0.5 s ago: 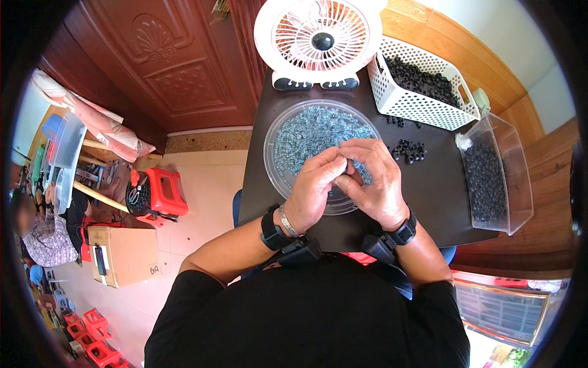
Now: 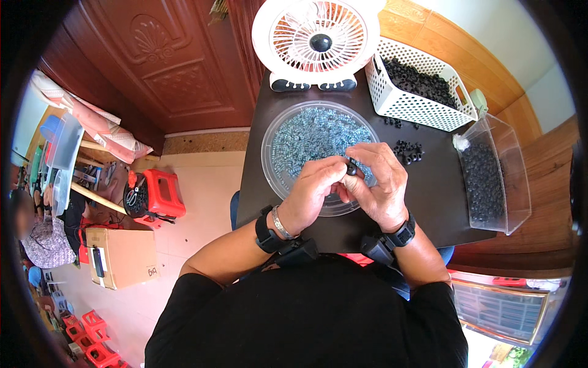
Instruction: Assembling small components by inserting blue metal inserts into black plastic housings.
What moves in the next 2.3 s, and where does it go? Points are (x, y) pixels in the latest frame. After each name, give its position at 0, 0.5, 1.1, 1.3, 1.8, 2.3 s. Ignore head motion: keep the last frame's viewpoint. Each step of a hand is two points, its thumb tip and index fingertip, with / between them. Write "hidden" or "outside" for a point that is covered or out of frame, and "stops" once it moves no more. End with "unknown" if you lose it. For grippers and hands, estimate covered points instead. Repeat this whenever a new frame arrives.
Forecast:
small black plastic housing: (352, 168) (352, 171) (354, 175) (354, 176) (353, 184) hidden
left hand: (339, 164)/(358, 174) (343, 168)/(358, 177) (348, 167)/(352, 180) (350, 171)/(352, 183) (349, 173)/(355, 187) (343, 160)/(349, 170)
right hand: (344, 176)/(353, 153) (344, 180)/(352, 157) (347, 180)/(359, 172) (352, 181)/(365, 173) (349, 188)/(358, 183) (529, 132)/(536, 131)

